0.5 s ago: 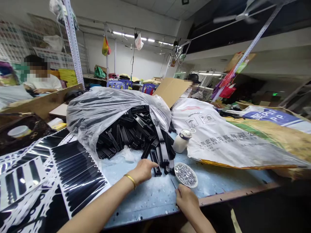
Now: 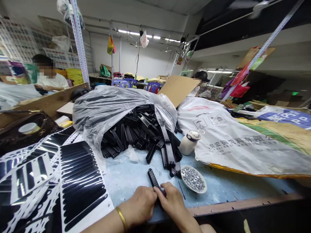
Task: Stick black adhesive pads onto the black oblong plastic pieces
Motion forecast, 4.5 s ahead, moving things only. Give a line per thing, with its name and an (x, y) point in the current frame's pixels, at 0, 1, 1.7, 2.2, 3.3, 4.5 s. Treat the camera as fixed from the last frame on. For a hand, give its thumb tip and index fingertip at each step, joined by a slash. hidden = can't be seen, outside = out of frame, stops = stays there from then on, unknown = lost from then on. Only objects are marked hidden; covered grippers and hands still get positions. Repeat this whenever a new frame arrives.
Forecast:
black oblong plastic piece: (155, 183) (132, 184) stops
black oblong plastic piece: hidden (149, 153) (131, 176) (137, 176) stops
black oblong plastic piece: hidden hidden hidden hidden (147, 164) (138, 173)
sheet of black adhesive pads: (84, 181) (62, 172) (57, 165) (57, 151) (56, 149) (56, 149)
right hand: (159, 186)/(161, 191) (147, 151)/(154, 156) (143, 177)/(139, 176) unknown

